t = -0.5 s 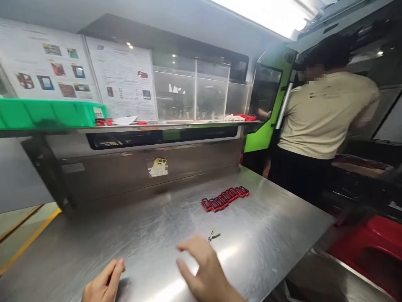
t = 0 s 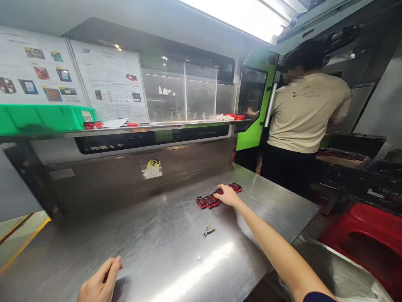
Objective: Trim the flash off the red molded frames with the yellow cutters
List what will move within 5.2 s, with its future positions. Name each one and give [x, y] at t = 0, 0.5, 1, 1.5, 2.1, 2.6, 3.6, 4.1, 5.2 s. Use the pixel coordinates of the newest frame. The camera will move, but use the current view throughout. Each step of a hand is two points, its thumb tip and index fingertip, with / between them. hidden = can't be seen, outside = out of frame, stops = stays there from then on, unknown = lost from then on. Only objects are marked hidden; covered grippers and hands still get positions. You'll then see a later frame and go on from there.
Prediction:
larger bunch of red and black molded frames: [210, 200] [208, 201] [207, 201] [198, 209] [122, 271] [107, 301] [124, 281] [121, 284] [121, 290]
smaller bunch of red and black molded frames: [233, 188] [233, 188] [233, 188] [233, 188] [233, 188] [233, 188] [228, 190] [214, 193] [140, 262]
red and black molded frame: [201, 203] [200, 203] [199, 204] [188, 211] [147, 253] outside [93, 294] outside outside
right hand: [215, 192]/[217, 189] [205, 198]/[211, 190] [206, 199]/[211, 193] [195, 205]/[202, 198] [114, 285]/[136, 238] [119, 277]/[130, 257] [229, 188]/[232, 186] [214, 191]/[217, 188] [127, 266]/[135, 271]

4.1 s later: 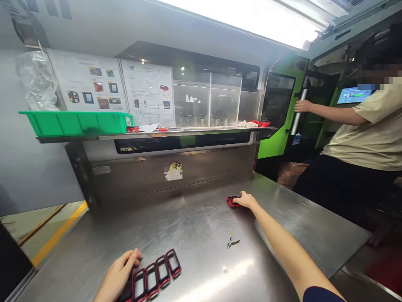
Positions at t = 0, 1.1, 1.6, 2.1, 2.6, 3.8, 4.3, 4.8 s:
larger bunch of red and black molded frames: [151, 279] [157, 278] [156, 279] [155, 280] [155, 271] [155, 257] stops
smaller bunch of red and black molded frames: [236, 201] [185, 249] [188, 239] stops
red and black molded frame: [126, 289] outside [123, 300] [125, 297] [126, 282] [125, 275] stops
left hand: [142, 247]/[142, 260] [141, 248]/[140, 257] [149, 290]/[148, 255] outside/[135, 263] [128, 301]/[135, 267] [124, 255]/[123, 243] unknown
right hand: [236, 199]/[240, 196] [163, 261]/[168, 268] unknown

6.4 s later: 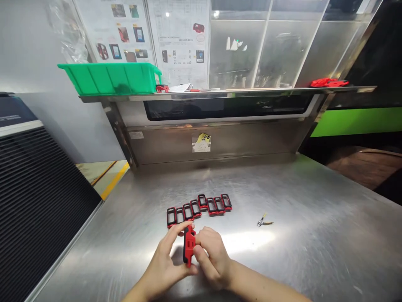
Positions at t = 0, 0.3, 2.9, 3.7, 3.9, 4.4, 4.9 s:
red and black molded frame: [189, 246] [190, 250] [164, 211] [164, 217] [166, 218] [182, 239] [187, 255]
left hand: [194, 267]/[191, 224] [199, 272]/[191, 228] [175, 219]/[160, 211] [174, 219]/[163, 210] [174, 219]/[166, 211] [195, 251]/[178, 220] unknown

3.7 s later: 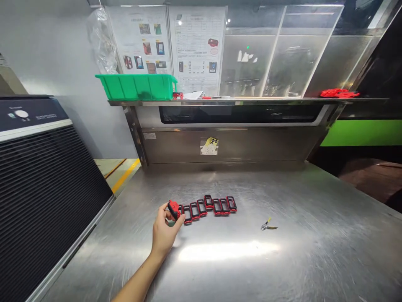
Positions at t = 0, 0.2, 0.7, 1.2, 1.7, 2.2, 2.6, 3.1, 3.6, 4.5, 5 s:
red and black molded frame: [174, 211] [176, 211] [191, 231] [196, 245] [198, 246] [197, 245] [199, 245] [195, 240] [195, 240] [201, 236] [201, 235]
left hand: [183, 213]/[172, 205] [183, 213]/[175, 206] [202, 242]/[187, 214] unknown

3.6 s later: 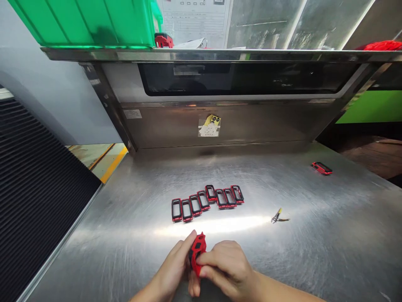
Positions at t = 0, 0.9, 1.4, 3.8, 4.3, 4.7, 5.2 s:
red and black molded frame: [198, 254] [206, 246] [206, 249] hidden hidden hidden hidden
red and black molded frame: [237, 195] [237, 195] [237, 195] [237, 195] [237, 195] [236, 194] [208, 204]
left hand: [197, 229]/[202, 270] [207, 260]/[208, 238] [205, 262]/[208, 238] unknown
right hand: [204, 275]/[195, 272] [212, 247]/[208, 261] [213, 262]/[211, 264] unknown

